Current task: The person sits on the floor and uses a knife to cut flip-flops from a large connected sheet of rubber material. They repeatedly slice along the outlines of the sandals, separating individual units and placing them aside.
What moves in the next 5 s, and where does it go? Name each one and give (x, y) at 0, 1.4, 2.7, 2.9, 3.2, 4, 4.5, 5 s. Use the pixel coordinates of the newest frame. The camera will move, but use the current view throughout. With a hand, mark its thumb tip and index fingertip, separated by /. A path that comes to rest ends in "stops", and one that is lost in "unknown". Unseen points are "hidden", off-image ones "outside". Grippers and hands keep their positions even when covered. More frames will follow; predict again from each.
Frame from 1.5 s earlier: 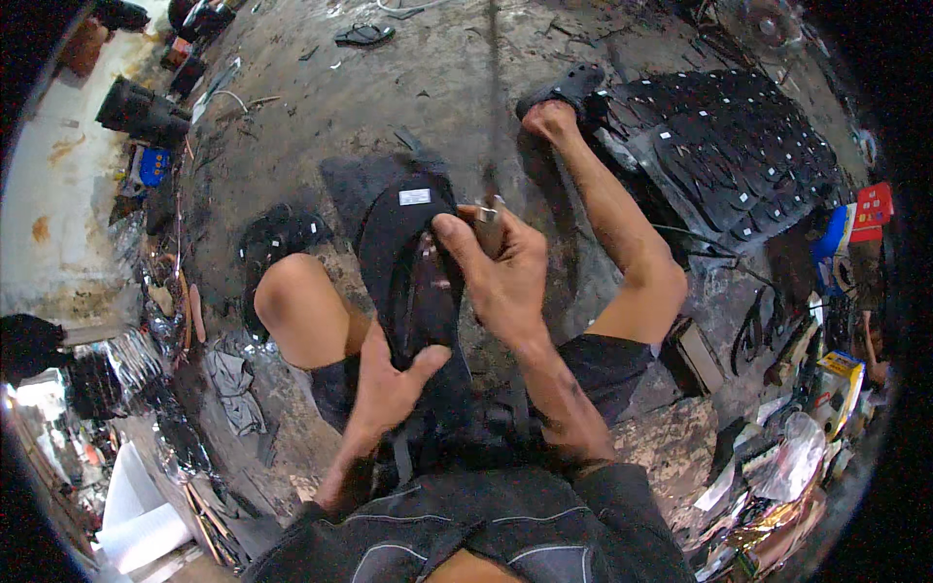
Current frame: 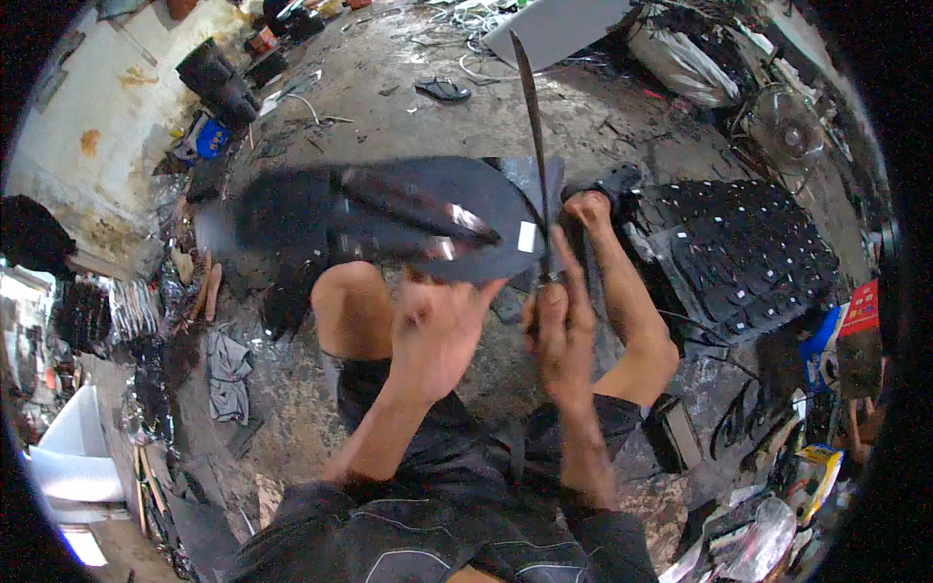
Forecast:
long-bladed knife: (539, 182) (464, 319) (482, 230) (546, 248) (469, 380) (513, 281) (503, 329) (555, 287)
black flip-flop: (394, 219) (408, 336) (397, 377) (435, 374) (392, 420) (408, 394) (407, 291) (461, 102)
left hand: (420, 280)/(447, 264) (459, 361)/(445, 340) (407, 408)/(395, 388) (418, 364)/(422, 348) (387, 338)/(409, 352) (412, 336)/(433, 296) (446, 301)/(446, 290) (404, 117)/(425, 125)
right hand: (548, 284)/(556, 239) (522, 404)/(526, 396) (463, 286)/(456, 292) (479, 321)/(484, 313) (506, 430)/(504, 416) (505, 314)/(502, 314) (525, 406)/(530, 400) (563, 332)/(542, 349)

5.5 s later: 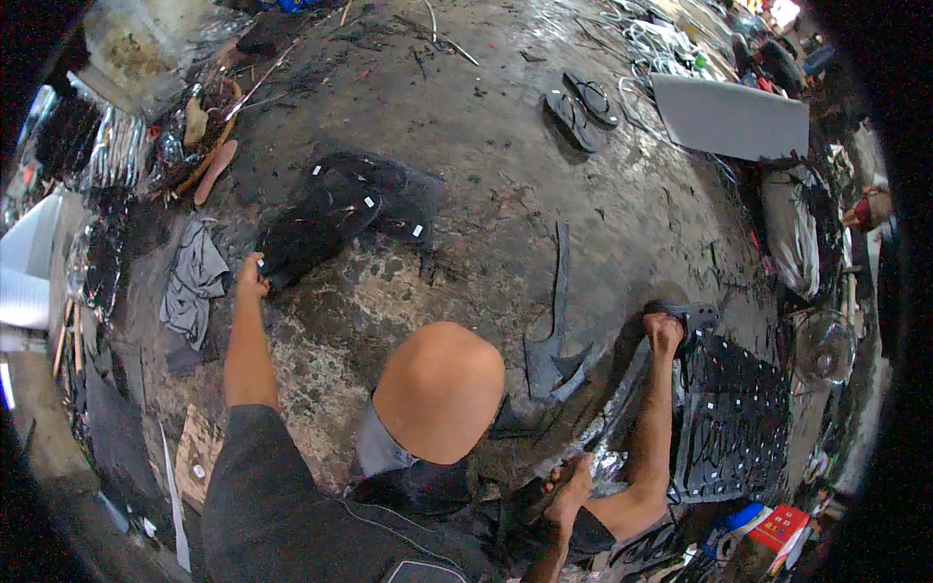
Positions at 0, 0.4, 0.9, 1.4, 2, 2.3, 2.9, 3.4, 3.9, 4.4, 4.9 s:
long-bladed knife: (612, 408) (621, 406) (568, 452) (544, 386) (520, 336) (526, 309) (535, 299) (568, 321) (668, 425) (495, 499) (543, 443)
black flip-flop: (303, 226) (364, 176) (540, 374) (552, 378) (554, 383) (546, 378) (553, 371) (526, 419) (548, 554) (501, 578) (526, 554)
black flip-flop: (329, 233) (410, 201) (567, 339) (575, 348) (575, 344) (565, 339) (565, 327) (607, 389) stops
left hand: (259, 251)/(255, 260) (349, 188)/(352, 184) (523, 387)/(513, 395) (535, 398)/(526, 415) (537, 398)/(529, 423) (530, 399)/(523, 421) (530, 393)/(524, 417) (450, 465)/(456, 497) (559, 493)/(554, 418) (509, 502)/(503, 468) (529, 513)/(518, 453)
right hand: (592, 460)/(568, 465) (594, 444)/(571, 444) (545, 483)/(541, 485) (536, 442)/(541, 448) (522, 396)/(527, 388) (522, 378)/(528, 372) (528, 354)/(533, 348) (571, 326)/(553, 341) (582, 473)/(580, 466) (493, 561)/(497, 555) (586, 484)/(579, 469)

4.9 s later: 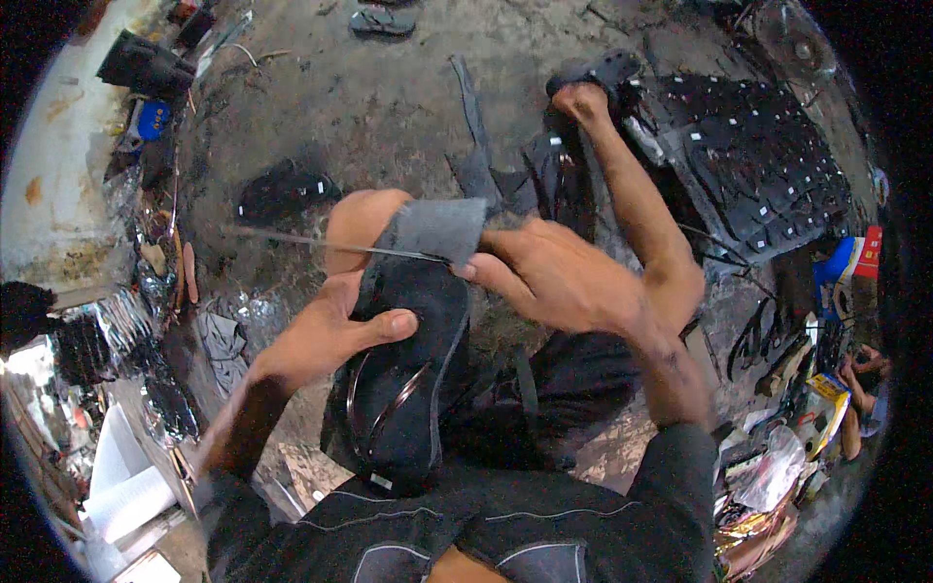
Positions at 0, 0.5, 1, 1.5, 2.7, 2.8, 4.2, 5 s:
long-bladed knife: (394, 252) (502, 188) (452, 275) (386, 198) (458, 338) (450, 326) (505, 332) (630, 280)
black flip-flop: (401, 367) (383, 180) (402, 278) (400, 298) (412, 407) (413, 399) (399, 279) (307, 41)
left hand: (415, 326)/(416, 282) (405, 167)/(405, 151) (421, 290)/(418, 263) (432, 339)/(421, 312) (396, 327)/(401, 319) (401, 324)/(404, 319) (430, 323)/(428, 303) (415, 127)/(426, 124)
right hand: (476, 264)/(493, 260) (505, 273)/(505, 266) (534, 369)/(549, 357) (465, 253)/(471, 246) (527, 405)/(532, 395) (523, 392)/(529, 383) (549, 410)/(559, 400) (619, 299)/(600, 302)

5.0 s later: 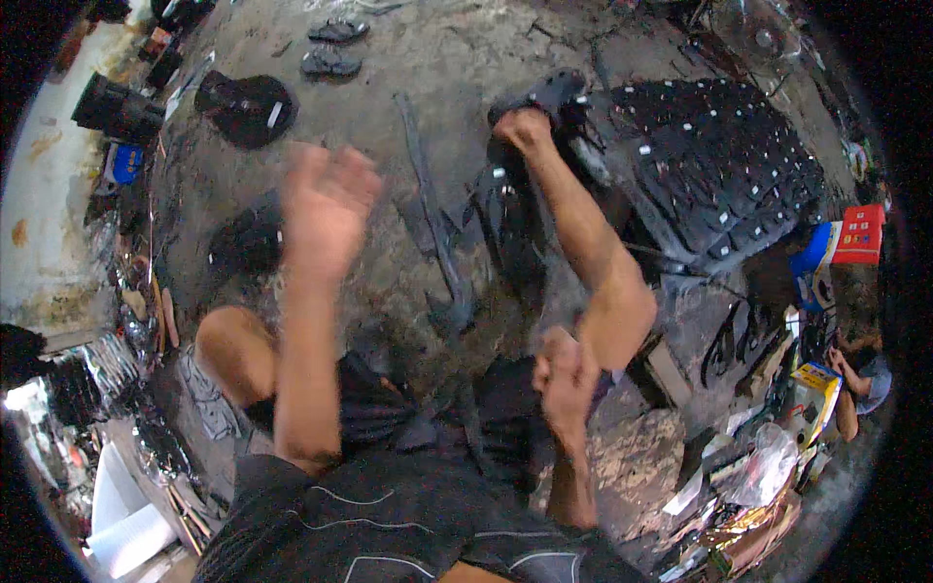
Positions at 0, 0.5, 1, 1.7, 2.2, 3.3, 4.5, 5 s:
long-bladed knife: (574, 320) (648, 280) (401, 356) (453, 177) (504, 211) (330, 308) (385, 314) (383, 349)
black flip-flop: (245, 108) (270, 100) stops
black flip-flop: (509, 219) (475, 207) (341, 302) (361, 316) (383, 392) (351, 403) (365, 349) (352, 364)
left hand: (348, 187)/(365, 178) (505, 248)/(456, 228) (352, 345)/(353, 332) (362, 371)/(377, 359) (310, 303)/(324, 271) (350, 373)/(337, 333) (408, 411)/(389, 372) (363, 426)/(379, 410)
right hand: (562, 338)/(546, 341) (594, 344)/(576, 344) (464, 432)/(468, 422) (450, 188)/(451, 197) (419, 335)/(437, 302) (396, 320)/(416, 313) (446, 374)/(456, 364) (437, 408)/(445, 405)

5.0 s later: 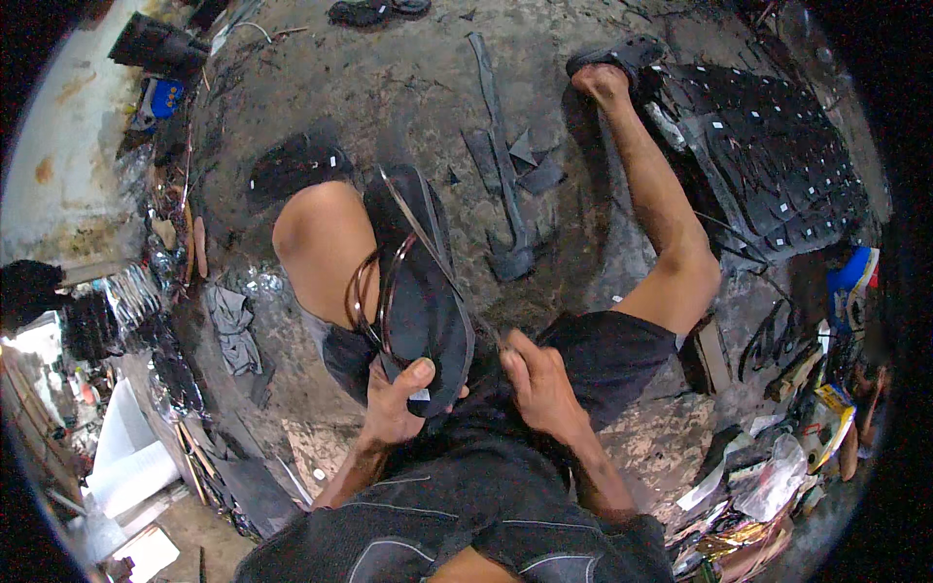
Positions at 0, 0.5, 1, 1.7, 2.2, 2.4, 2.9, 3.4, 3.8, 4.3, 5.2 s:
long-bladed knife: (449, 280) (529, 138) (476, 323) (506, 315) (528, 310) (521, 299) (670, 144) (610, 196) (578, 186) (595, 179) (714, 368)
black flip-flop: (415, 291) (448, 276) (392, 380) (567, 382) (397, 214) (408, 240) outside (362, 8) stops
rubber sheet with two flip-flops: (297, 162) (297, 162) (297, 162) (297, 162) (297, 162) (297, 162) (297, 162) (328, 183) (342, 165) (346, 155) (330, 149)
left hand: (423, 362)/(439, 346) (465, 387)/(440, 333) (371, 309)/(402, 301) (528, 326)/(512, 292) (423, 253)/(440, 229) (441, 288)/(442, 252) outside (284, 173)/(279, 192) (290, 188)/(263, 201) (293, 179)/(277, 183) (318, 157)/(303, 147)
right hand: (501, 351)/(508, 350) (480, 220)/(486, 229) (540, 412)/(540, 395) (574, 254)/(565, 254) (557, 396)/(558, 383) (561, 371)/(559, 365) (649, 247)/(631, 251) (615, 276)/(606, 296) (577, 256)/(570, 272) (589, 238)/(582, 248) (680, 399)/(676, 400)

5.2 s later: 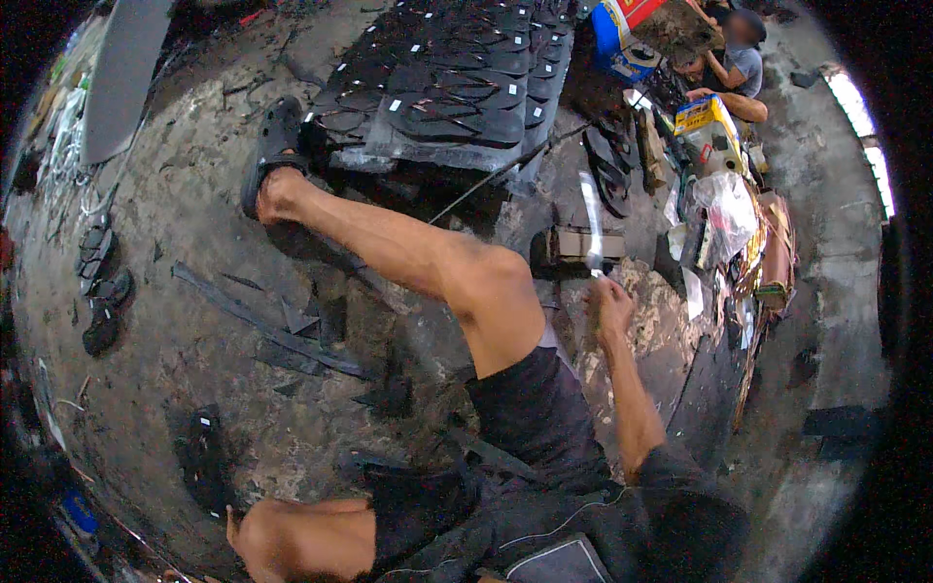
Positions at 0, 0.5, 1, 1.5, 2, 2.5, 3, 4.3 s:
long-bladed knife: (595, 240) (611, 241) (621, 259) (345, 361) (345, 379) (355, 384) (587, 186) (311, 381)
rubber sheet with two flip-flops: (206, 461) (64, 393) (330, 220) (344, 262) (342, 275) (357, 269) (362, 258) (280, 431)
left hand: (207, 473)/(191, 475) (53, 398)/(27, 373) (284, 280)/(280, 283) (307, 367)/(328, 381) (319, 375)/(338, 394) (253, 431)/(269, 417) (325, 307)/(330, 301) (328, 430)/(358, 440)
right hand: (600, 290)/(599, 292) (600, 290)/(614, 271) (629, 262)/(614, 250) (412, 408)/(435, 408) (373, 388)/(381, 381) (398, 407)/(420, 424) (584, 239)/(563, 261) (386, 393)/(384, 388)

